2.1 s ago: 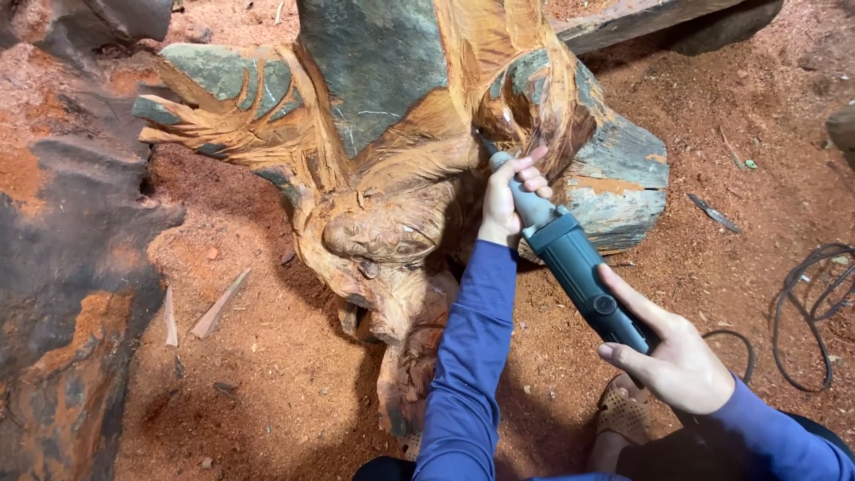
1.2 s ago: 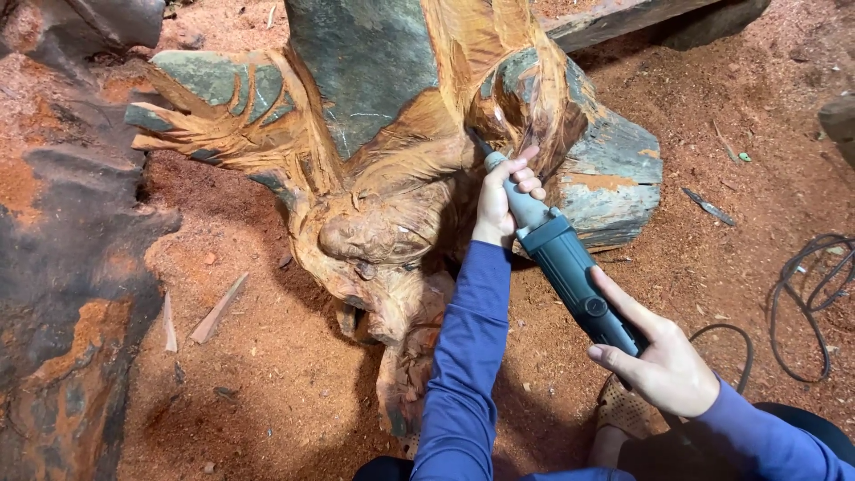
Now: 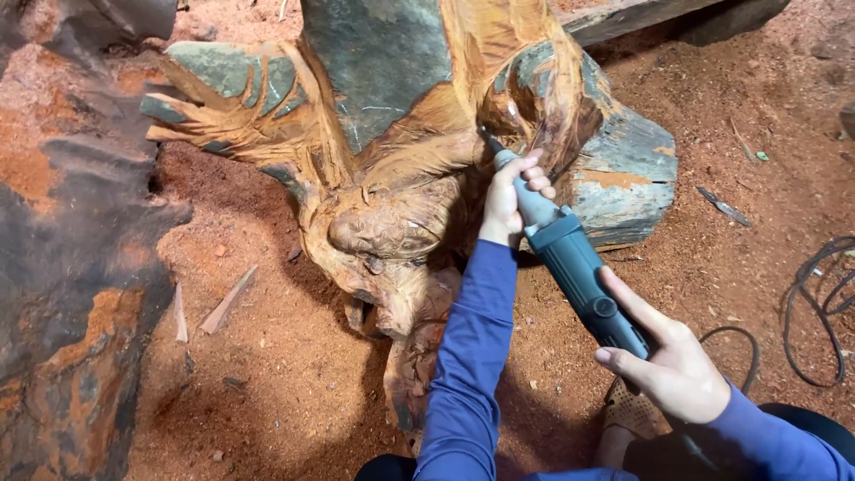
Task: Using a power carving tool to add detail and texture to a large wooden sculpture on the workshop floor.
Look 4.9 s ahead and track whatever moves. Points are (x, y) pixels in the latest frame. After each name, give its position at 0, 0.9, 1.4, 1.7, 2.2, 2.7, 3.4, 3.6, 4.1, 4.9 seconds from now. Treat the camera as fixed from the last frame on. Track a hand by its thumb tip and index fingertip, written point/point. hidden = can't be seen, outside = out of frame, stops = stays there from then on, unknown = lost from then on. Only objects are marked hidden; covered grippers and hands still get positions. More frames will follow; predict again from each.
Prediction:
teal and grey power carving grinder: (566, 255) (575, 262) (579, 266) (573, 262) (583, 266) (602, 272) (587, 259) (587, 261) (580, 258) (572, 270)
left hand: (528, 160)/(540, 146) (537, 162)/(555, 150) (539, 165)/(555, 153) (530, 166)/(544, 153) (540, 165)/(551, 150) (555, 168)/(569, 153) (542, 158)/(551, 146) (543, 161)/(545, 142) (537, 159)/(541, 145) (534, 170)/(533, 151)
right hand: (606, 363)/(602, 269) (611, 374)/(610, 284) (621, 376)/(617, 283) (616, 369)/(609, 278) (621, 376)/(620, 285) (642, 385)/(643, 291) (631, 366)/(625, 274) (633, 370)/(626, 276) (623, 366)/(617, 273) (610, 377)/(610, 285)

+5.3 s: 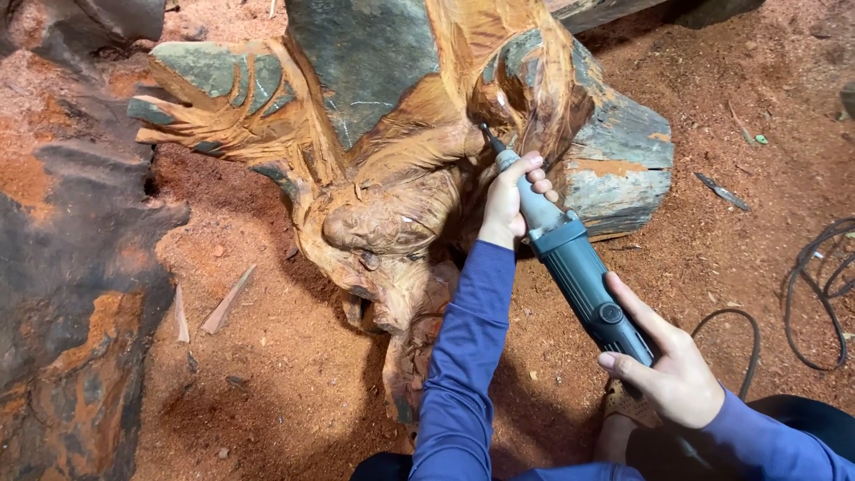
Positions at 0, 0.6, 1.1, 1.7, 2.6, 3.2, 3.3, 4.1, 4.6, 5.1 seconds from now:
teal and grey power carving grinder: (572, 261) (577, 265) (582, 267) (585, 269) (587, 267) (592, 267) (592, 265) stops
left hand: (533, 159)/(533, 153) (535, 162)/(543, 149) (535, 165)/(544, 154) (535, 169)/(544, 157) (541, 166)/(547, 152) stops
right hand: (608, 368)/(608, 278) (615, 374)/(614, 283) (626, 378)/(622, 282) (635, 385)/(628, 285) (632, 380)/(629, 284) (638, 379)/(635, 284) (637, 379)/(634, 280) (648, 380)/(639, 286) (651, 373)/(642, 278) (653, 375)/(642, 278)

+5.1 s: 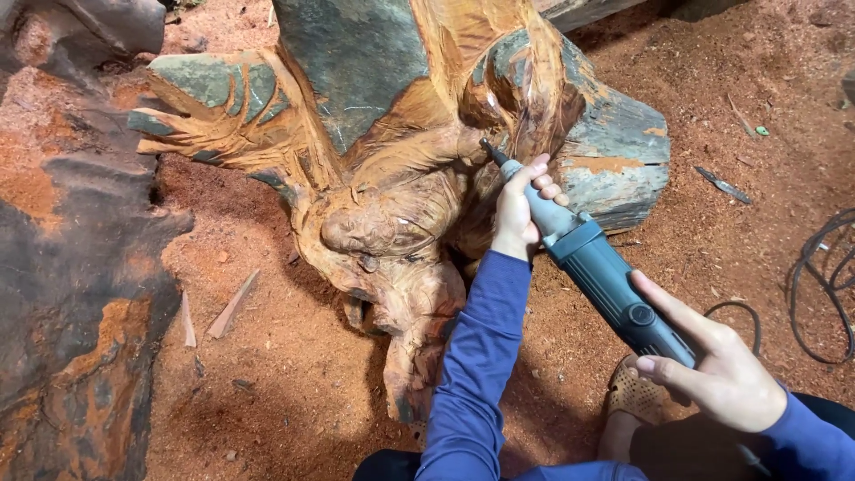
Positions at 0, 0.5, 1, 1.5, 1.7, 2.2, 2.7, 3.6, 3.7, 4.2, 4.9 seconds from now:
teal and grey power carving grinder: (592, 262) (590, 258) (594, 262) (613, 255) (610, 255) (607, 258) (612, 256) (613, 255) (615, 255) (613, 253) (608, 246)
left hand: (536, 165)/(546, 150) (536, 159)/(547, 145) (543, 161)/(553, 146) (553, 160)/(566, 152) (548, 163)/(554, 169) (546, 168)/(554, 148) (551, 167)/(558, 140) (550, 168)/(562, 159) (549, 169)/(562, 155) (549, 167)/(559, 152) (544, 162)/(559, 151)
right hand: (647, 372)/(634, 276) (640, 368)/(631, 275) (644, 375)/(637, 281) (678, 368)/(661, 274) (673, 370)/(657, 281) (669, 368)/(650, 283) (677, 369)/(659, 282) (678, 369)/(660, 281) (684, 370)/(662, 280) (686, 363)/(659, 271) (679, 355)/(653, 265)

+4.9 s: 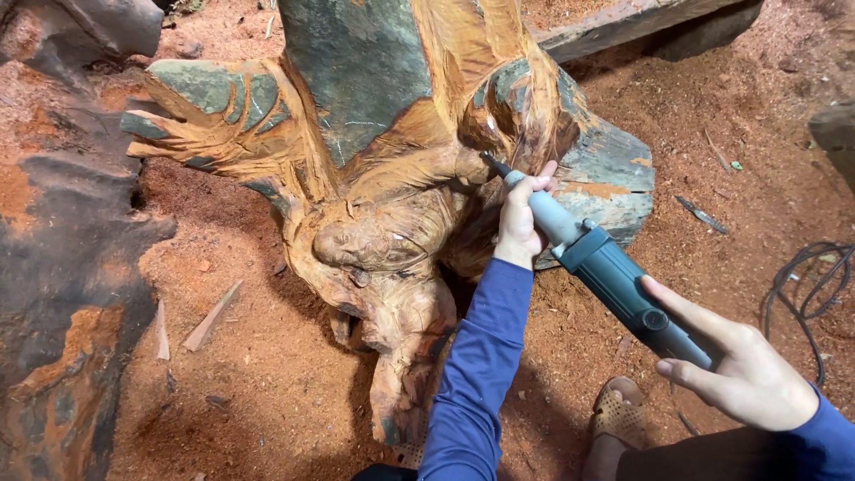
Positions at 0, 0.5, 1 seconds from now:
left hand: (540, 181)/(554, 172) (537, 181)/(538, 176) (556, 188)/(567, 165)
right hand: (670, 373)/(645, 284) (654, 372)/(632, 284) (673, 391)/(659, 300)

